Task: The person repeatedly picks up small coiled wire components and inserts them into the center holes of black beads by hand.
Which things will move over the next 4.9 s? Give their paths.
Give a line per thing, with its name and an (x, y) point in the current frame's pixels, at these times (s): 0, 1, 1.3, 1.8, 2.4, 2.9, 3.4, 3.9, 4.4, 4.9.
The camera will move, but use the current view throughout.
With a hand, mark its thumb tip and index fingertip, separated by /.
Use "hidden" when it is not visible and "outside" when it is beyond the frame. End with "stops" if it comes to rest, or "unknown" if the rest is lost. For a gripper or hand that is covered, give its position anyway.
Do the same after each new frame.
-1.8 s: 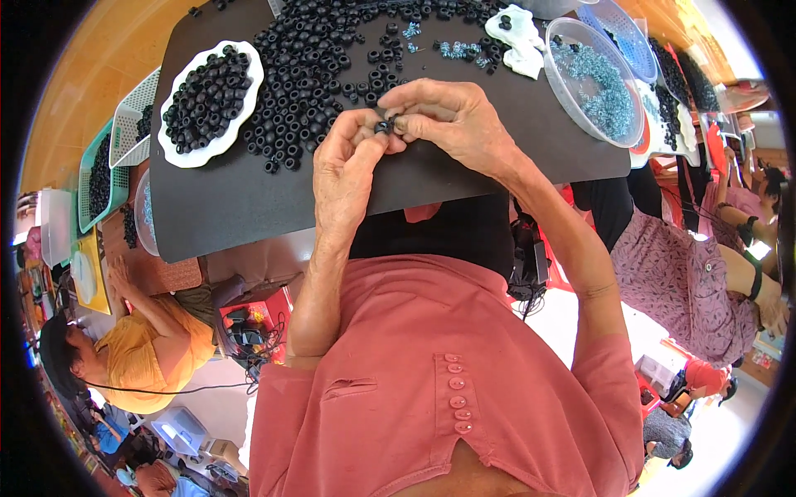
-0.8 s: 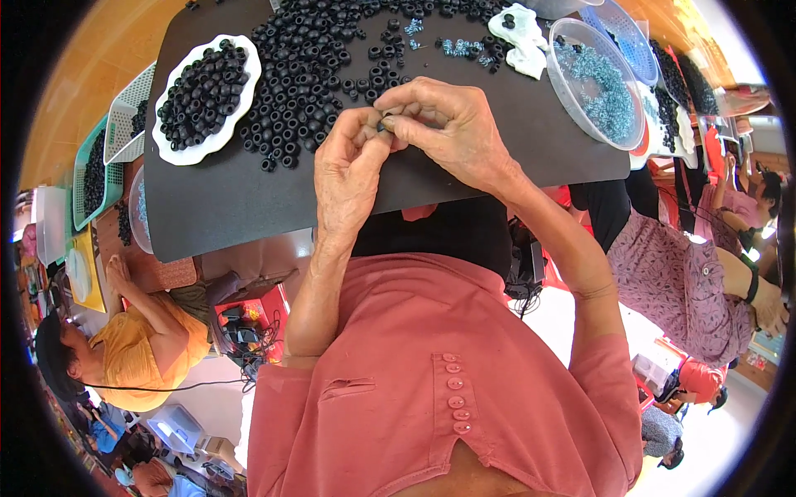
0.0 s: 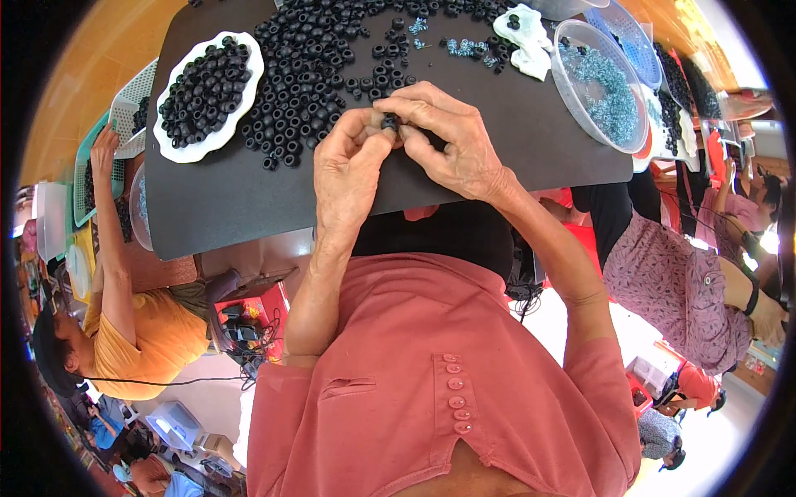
black bead: (389, 122) (393, 125) (394, 127) (391, 125) (390, 126) (384, 116) (413, 94) outside hidden hidden
right hand: (403, 132)/(384, 105) (408, 124)/(397, 115) (412, 124)/(400, 114) (404, 129)/(395, 117) (394, 137)/(390, 117) (385, 130)/(380, 106) (419, 100)/(419, 82) outside (438, 30)/(426, 26) (440, 53)/(435, 45)

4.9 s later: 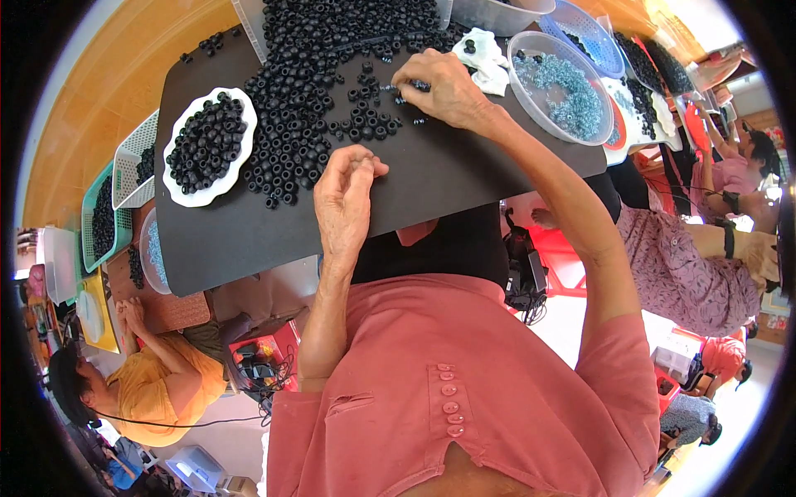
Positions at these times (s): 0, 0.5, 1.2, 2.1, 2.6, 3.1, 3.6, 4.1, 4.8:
small blue wire coil: (419, 122) (419, 122) (432, 132) (449, 128) (451, 128) (444, 129) (445, 130) (448, 126) (455, 139)
black bead: hidden hidden hidden hidden hidden hidden hidden (403, 103) (419, 130)
left hand: (367, 162)/(372, 157) (365, 160)/(370, 156) (363, 158)/(370, 155) (363, 44)/(367, 38) (343, 55)/(351, 52) (371, 59)/(372, 48) (380, 61)/(382, 48) (400, 108)/(406, 93) (421, 138)/(417, 126)
right hand: (406, 89)/(401, 82) (424, 141)/(412, 125) (426, 134)/(421, 121) (430, 141)/(431, 132) (430, 140)/(431, 132) (427, 136)/(427, 129) (427, 135)/(426, 128) (439, 122)/(435, 117) (434, 132)/(429, 127)

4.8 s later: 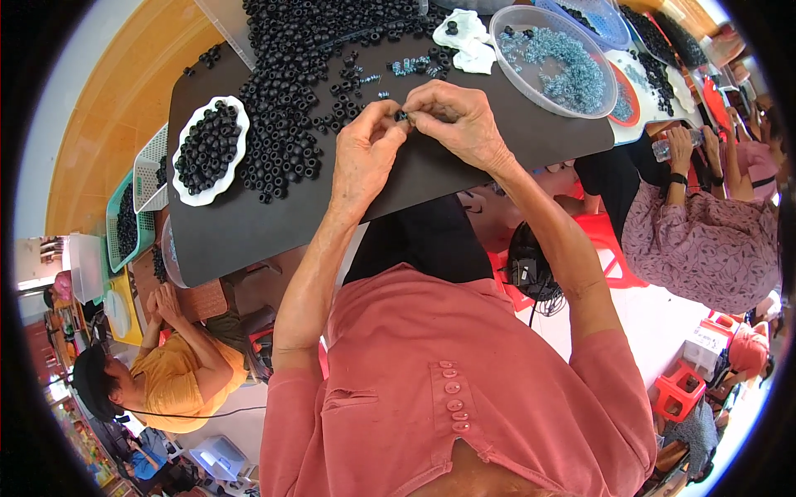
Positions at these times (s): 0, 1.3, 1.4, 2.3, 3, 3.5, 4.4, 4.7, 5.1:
black bead: (400, 116) (364, 146) (364, 148) (362, 142) (361, 143) (353, 140) (341, 145) (353, 142) (353, 142)
small black insert: hidden hidden hidden hidden hidden (371, 137) (421, 99) stops
left hand: (403, 124)/(401, 112) (366, 151)/(370, 145) (365, 153)/(370, 145) (366, 148)/(367, 133) (356, 148)/(368, 138) (338, 142)/(364, 137) (329, 151)/(352, 143) (339, 146)/(360, 142) (344, 147)/(363, 144)
right hand: (416, 116)/(410, 111) (365, 46)/(352, 38) (364, 52)/(349, 47) (373, 135)/(354, 135) (374, 132)/(365, 128) (373, 145)/(357, 131) (413, 262)/(411, 247) (422, 229)/(422, 223) (393, 227)/(382, 218)

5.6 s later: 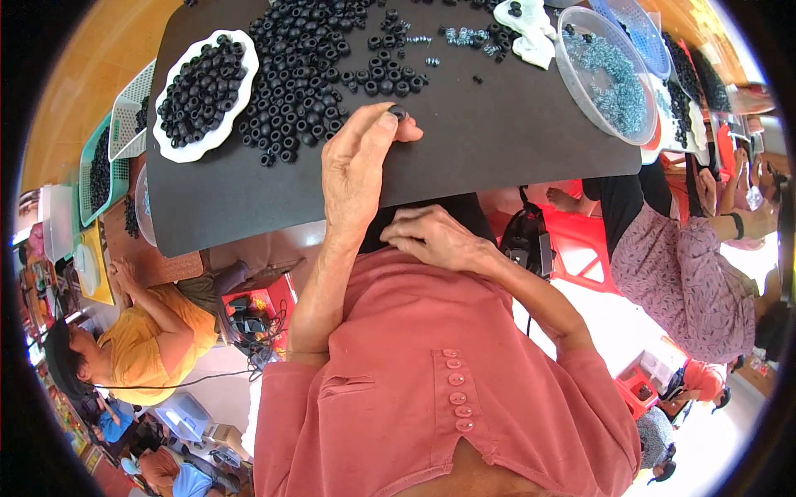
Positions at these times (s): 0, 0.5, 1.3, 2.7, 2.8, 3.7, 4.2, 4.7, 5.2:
black bead: (397, 113) (418, 118) (407, 122) (415, 127) (416, 125) (413, 126) (409, 117) stops
left hand: (383, 116)/(402, 113) (410, 131)/(408, 114) (404, 139)/(403, 120) (410, 141)/(410, 124) (410, 140)/(410, 122) (410, 138)/(411, 120) (410, 129)/(410, 110) stops
right hand: (398, 242)/(391, 238) (437, 129)/(426, 113) (429, 127)/(416, 115) (430, 129)/(424, 117) (431, 125)/(423, 112) (428, 128)/(418, 118) (433, 119)/(422, 109) (500, 90)/(498, 68) (469, 98)/(468, 82)

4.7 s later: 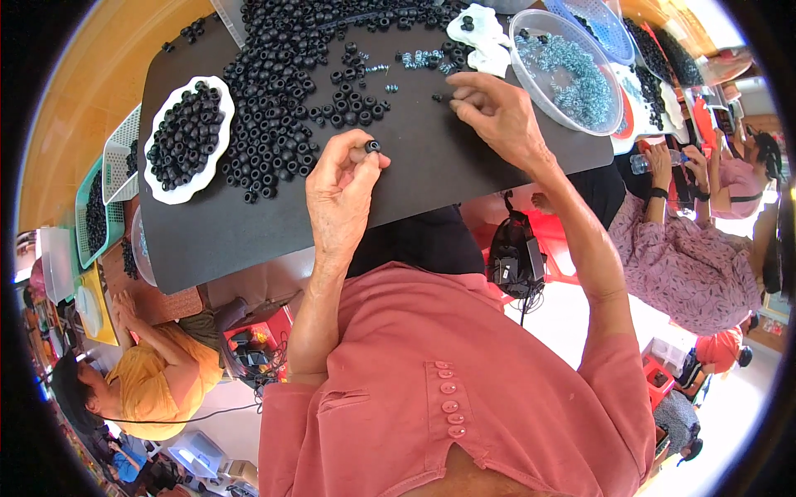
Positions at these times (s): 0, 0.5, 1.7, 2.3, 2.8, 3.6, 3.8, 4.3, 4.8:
small black insert: (438, 97) (427, 106) (378, 143) (382, 139) (382, 142) hidden hidden hidden hidden
left hand: (375, 156)/(372, 139) (375, 156)/(373, 139) (376, 157)/(375, 142) (375, 156)/(375, 139) (377, 157)/(378, 142) (378, 158)/(379, 144) (377, 158)/(378, 143) (376, 157)/(380, 144) (378, 163)/(384, 151)
right hand: (459, 105)/(454, 84) (430, 118)/(428, 103) (385, 145)/(386, 141) (388, 146)/(384, 134) (390, 149)/(387, 139) (390, 149)/(387, 141) (392, 150)/(385, 139) (392, 146)/(381, 138) (393, 152)/(387, 146)

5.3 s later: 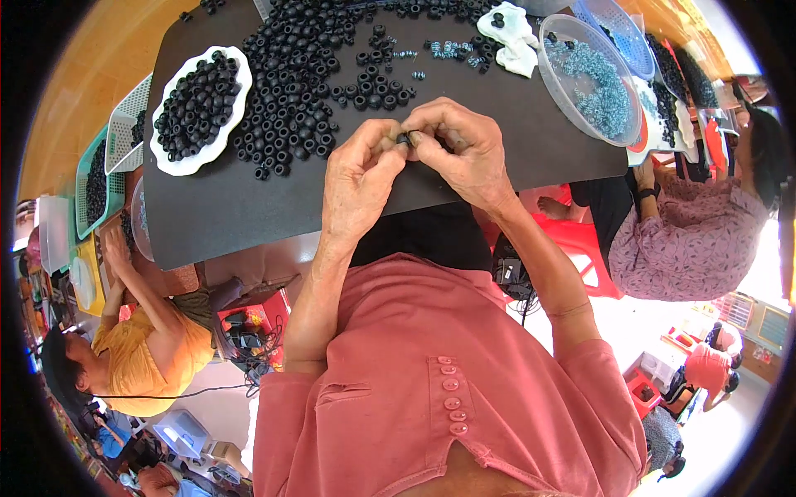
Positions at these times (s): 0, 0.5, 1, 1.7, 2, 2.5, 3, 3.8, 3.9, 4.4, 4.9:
black bead: hidden hidden hidden hidden hidden hidden hidden (372, 66) (364, 94) (364, 126) (366, 124)
left hand: (400, 148)/(404, 136) (395, 143)/(404, 131) (392, 143)/(403, 135) (397, 142)/(405, 135) (382, 133)/(390, 132) (356, 133)/(369, 134) (365, 133)/(374, 136) (357, 126)/(366, 124) (358, 113)/(366, 110) (359, 127)/(370, 120) (361, 129)/(370, 116)
right hand: (414, 140)/(406, 129) (410, 139)/(400, 121) (402, 155)/(398, 122) (403, 152)/(400, 126) (401, 146)/(398, 121) (404, 147)/(404, 128) outside (389, 71)/(368, 56) (384, 97)/(363, 80) (394, 23)/(383, 13) (383, 24)/(378, 15)

